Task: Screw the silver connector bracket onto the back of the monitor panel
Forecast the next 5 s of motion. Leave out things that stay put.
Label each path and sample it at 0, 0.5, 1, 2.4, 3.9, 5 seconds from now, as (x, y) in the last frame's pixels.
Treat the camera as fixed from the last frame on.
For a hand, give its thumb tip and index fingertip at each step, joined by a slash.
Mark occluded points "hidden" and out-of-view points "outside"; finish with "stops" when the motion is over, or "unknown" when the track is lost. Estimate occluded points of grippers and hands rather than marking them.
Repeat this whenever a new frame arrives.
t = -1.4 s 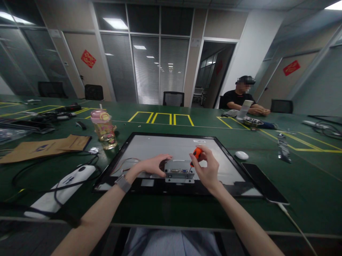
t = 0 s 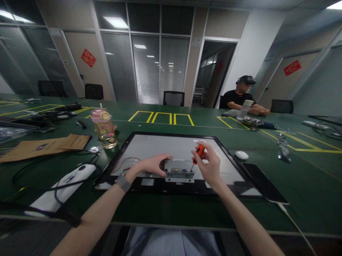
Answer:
right hand: (194, 152)/(197, 145) (196, 153)/(195, 147) (197, 154)/(194, 146) (196, 152)/(195, 148) (195, 153)/(195, 148) (202, 150)/(197, 152)

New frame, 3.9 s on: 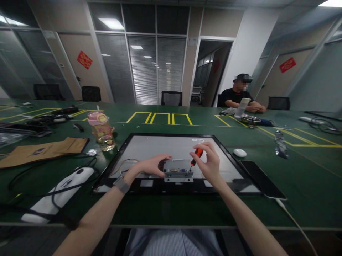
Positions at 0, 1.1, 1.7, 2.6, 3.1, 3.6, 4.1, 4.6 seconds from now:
right hand: (193, 152)/(193, 148) (199, 150)/(195, 151) (200, 147)/(193, 146) (198, 150)/(192, 145) (195, 152)/(191, 144) (194, 154)/(192, 145) (195, 154)/(191, 147) (198, 149)/(194, 148)

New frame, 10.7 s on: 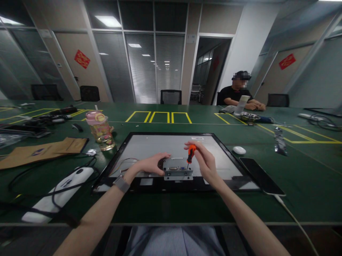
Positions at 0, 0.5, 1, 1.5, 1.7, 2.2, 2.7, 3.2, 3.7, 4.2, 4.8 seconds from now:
right hand: (195, 151)/(189, 144) (197, 150)/(192, 143) (196, 151)/(191, 143) (196, 152)/(191, 143) (191, 151)/(191, 146) (194, 152)/(191, 145) (195, 151)/(192, 146) (194, 151)/(191, 144) (195, 150)/(192, 145) (192, 151)/(193, 147) (194, 150)/(194, 150)

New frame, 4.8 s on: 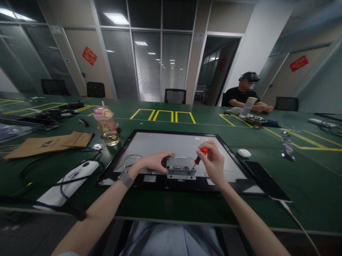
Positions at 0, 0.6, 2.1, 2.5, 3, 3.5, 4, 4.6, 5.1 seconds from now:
right hand: (198, 150)/(199, 149) (204, 146)/(198, 146) (207, 146)/(201, 149) (207, 145)/(201, 148) (204, 147)/(196, 142) (204, 147)/(197, 145) (206, 147)/(199, 147) (204, 148)/(195, 145) (200, 148)/(197, 142)

